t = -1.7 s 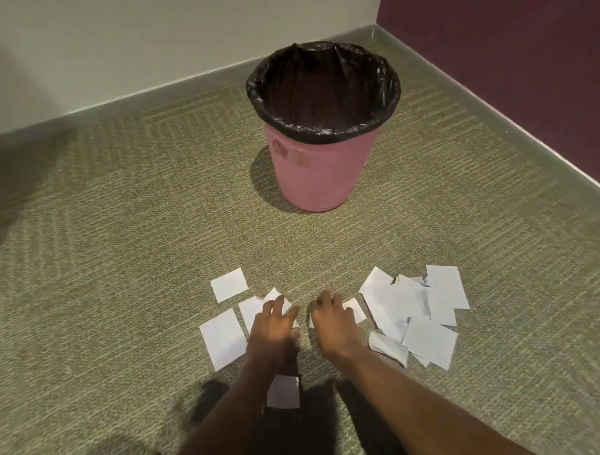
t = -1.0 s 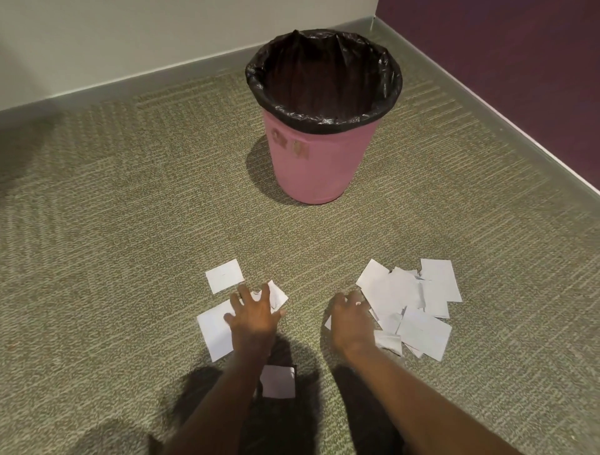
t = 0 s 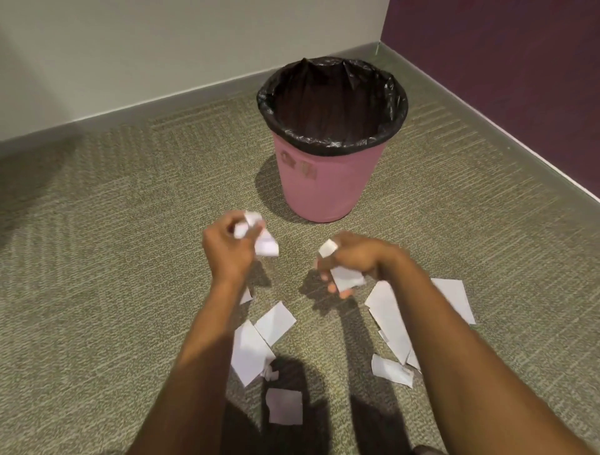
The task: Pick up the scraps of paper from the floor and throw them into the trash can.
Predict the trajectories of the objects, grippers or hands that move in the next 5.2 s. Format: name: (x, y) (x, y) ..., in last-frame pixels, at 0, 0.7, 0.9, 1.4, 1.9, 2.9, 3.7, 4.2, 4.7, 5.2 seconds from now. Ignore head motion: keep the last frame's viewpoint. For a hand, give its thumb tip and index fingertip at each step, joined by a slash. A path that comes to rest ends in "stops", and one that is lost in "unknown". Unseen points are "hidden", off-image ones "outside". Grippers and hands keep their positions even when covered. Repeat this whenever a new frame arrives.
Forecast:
small bunch of white paper scraps: (258, 235) (322, 94) hidden hidden hidden hidden hidden hidden hidden hidden
small bunch of white paper scraps: (342, 268) (350, 101) (346, 94) hidden hidden hidden hidden hidden hidden hidden
bunch of white paper scraps: (245, 296) (245, 296) (245, 296) (245, 296) (236, 293) (249, 333) (253, 348) (254, 346) (251, 128) (322, 104)
bunch of folded white paper scraps: (284, 406) (284, 406) (284, 406) (284, 406) (284, 406) (284, 406) (273, 408) (275, 418) (305, 208) (367, 98)
left hand: (261, 215)/(252, 205) (332, 68)/(308, 78) (322, 58)/(311, 78) (243, 238)/(233, 230) (246, 324)/(245, 283) (244, 379)/(261, 323) (257, 355)/(256, 340) (251, 347)/(253, 336) (243, 147)/(240, 140) (324, 119)/(310, 104)
right hand: (317, 262)/(319, 262) (353, 86)/(346, 92) (344, 69)/(351, 87) (277, 201)/(279, 207) (242, 364)/(262, 304) (287, 333)/(266, 309) (279, 411)/(278, 386) (281, 416)/(279, 399) (294, 199)/(293, 204) (372, 93)/(375, 100)

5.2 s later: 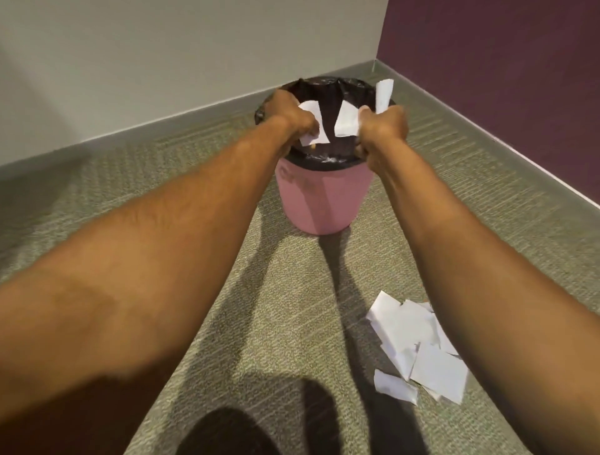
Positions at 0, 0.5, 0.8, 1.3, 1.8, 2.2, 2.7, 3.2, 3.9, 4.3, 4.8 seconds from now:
large bunch of white paper scraps: (401, 323) (401, 323) (401, 323) (397, 317) (404, 318) (406, 320) (401, 300) (376, 245) (314, 119) hidden hidden
white paper scrap: (446, 339) (446, 339) (446, 339) (451, 336) (441, 332) (436, 321) (449, 265) (429, 183) (352, 125) hidden hidden
left hand: (319, 135)/(306, 121) (311, 115)/(313, 128) (386, 283)/(377, 281) (429, 359)/(415, 300) (409, 335)/(415, 314) (400, 326)/(409, 317) (382, 297)/(386, 286) (354, 241)/(352, 228) (305, 111)/(295, 104) (314, 116)/(310, 149) (331, 305)/(313, 280)
right hand: (365, 109)/(368, 116) (369, 119)/(366, 120) (426, 182)/(420, 185) (416, 320)/(452, 315) (430, 340)/(445, 321) (446, 329)/(440, 324) (449, 268)/(454, 265) (430, 193)/(431, 181) (362, 127)/(364, 120) (414, 152)/(406, 149) (425, 303)/(452, 284)

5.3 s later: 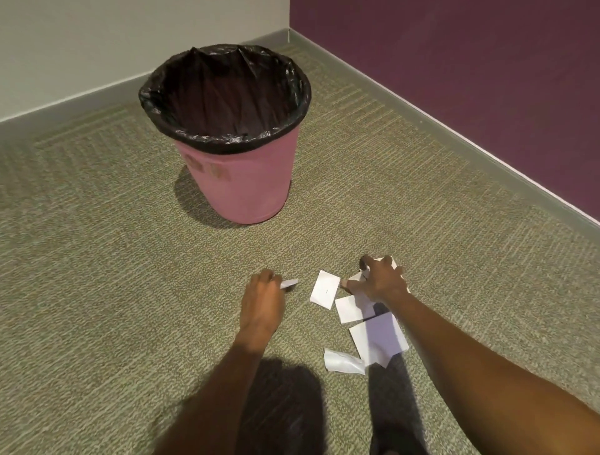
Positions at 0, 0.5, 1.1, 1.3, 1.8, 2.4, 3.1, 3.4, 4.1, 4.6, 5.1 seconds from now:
bunch of white paper scraps: (325, 289) (333, 290) (349, 304) (353, 304) (359, 305) (346, 252) (167, 53) (190, 107) hidden hidden hidden
bunch of white paper scraps: (375, 276) (360, 283) (365, 286) (364, 286) (364, 288) (368, 222) (232, 38) (196, 111) hidden hidden hidden
curled white paper strip: (344, 362) (344, 362) (344, 362) (344, 362) (344, 362) (344, 362) (344, 362) (344, 362) (344, 362) (345, 351) (346, 341)
stack of square white paper scraps: (379, 339) (379, 339) (379, 339) (379, 339) (379, 339) (379, 339) (379, 339) (379, 339) (379, 339) (369, 338) (358, 320)
left hand: (282, 284)/(280, 275) (339, 313)/(338, 276) (342, 321)/(354, 306) (340, 313)/(361, 293) (346, 311)/(359, 294) (326, 257)/(327, 268) (166, 81)/(174, 82) (210, 85)/(170, 77) (351, 329)/(338, 315) (339, 362)/(354, 339) (337, 336)/(341, 327)
right hand: (342, 285)/(360, 269) (355, 299)/(355, 282) (375, 283)/(378, 281) (368, 294)/(376, 286) (371, 292)/(374, 282) (369, 214)/(377, 209) (279, 61)/(290, 53) (254, 93)/(264, 84) (344, 220)/(345, 218) (353, 340)/(383, 312) (363, 311)/(372, 304)

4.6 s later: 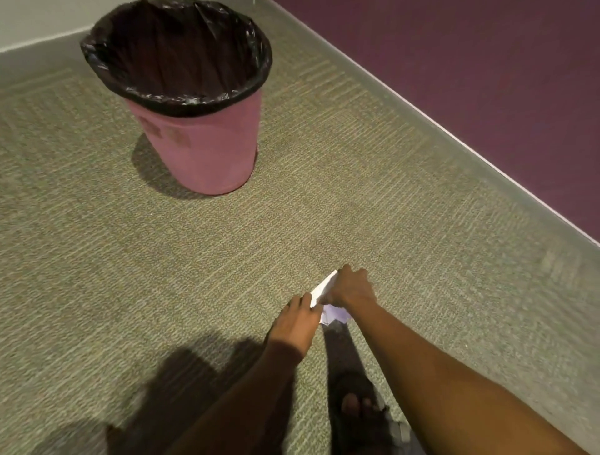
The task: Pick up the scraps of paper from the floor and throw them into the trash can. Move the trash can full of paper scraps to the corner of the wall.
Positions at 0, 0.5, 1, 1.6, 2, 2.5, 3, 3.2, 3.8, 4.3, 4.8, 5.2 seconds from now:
pink trash can with black liner: (188, 100) (188, 100) (188, 100) (188, 100) (188, 100) (188, 100) (188, 100) (188, 100) (198, 69) outside hidden hidden
curled white paper strip: (309, 311) (309, 302) (246, 144) (161, 30) hidden hidden hidden hidden hidden hidden hidden hidden
stack of square white paper scraps: (329, 296) (319, 281) (293, 118) (224, 30) (204, 48) hidden hidden hidden hidden hidden hidden hidden
left hand: (303, 321)/(317, 301) (301, 299)/(305, 290) (248, 149)/(246, 149) (168, 54)/(155, 51) (174, 60)/(157, 19) (141, 54)/(130, 35) (99, 43)/(91, 60) (69, 26)/(94, 63) (95, 35)/(96, 43) unknown
right hand: (316, 302)/(345, 277) (326, 275)/(334, 269) (305, 128)/(321, 115) (247, 52)/(245, 42) (221, 38)/(229, 39) (245, 59)/(233, 63) (237, 43)/(251, 36) (254, 29)/(264, 40) (277, 40)/(275, 41) outside unknown

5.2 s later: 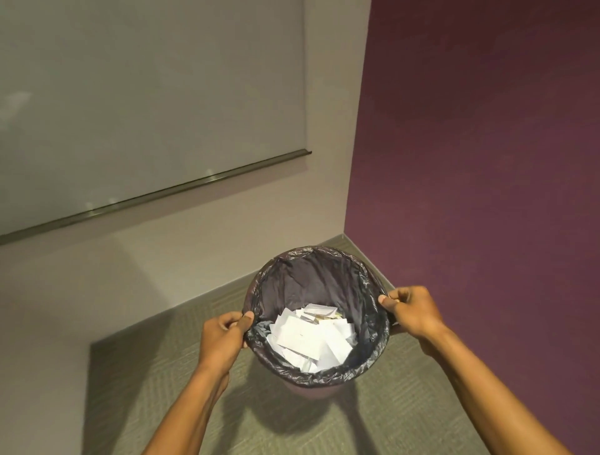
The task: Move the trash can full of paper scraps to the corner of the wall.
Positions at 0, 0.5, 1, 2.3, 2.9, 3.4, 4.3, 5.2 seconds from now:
pink trash can with black liner: (315, 326) (338, 330) (353, 294) (341, 223) (339, 235) (337, 252) (336, 248) (337, 241)
left hand: (252, 315)/(256, 325) (259, 315)/(264, 326) (285, 272)/(288, 282) (306, 218)/(307, 222) (314, 231)/(314, 234) (315, 251)/(315, 251) (315, 249)/(313, 251) (331, 249)/(327, 243)
right hand: (380, 298)/(386, 312) (413, 289)/(422, 305) (422, 261)/(423, 280) (382, 217)/(384, 219) (366, 236)/(369, 239) (363, 255)/(366, 258) (360, 253)/(361, 251) (345, 251)/(350, 247)

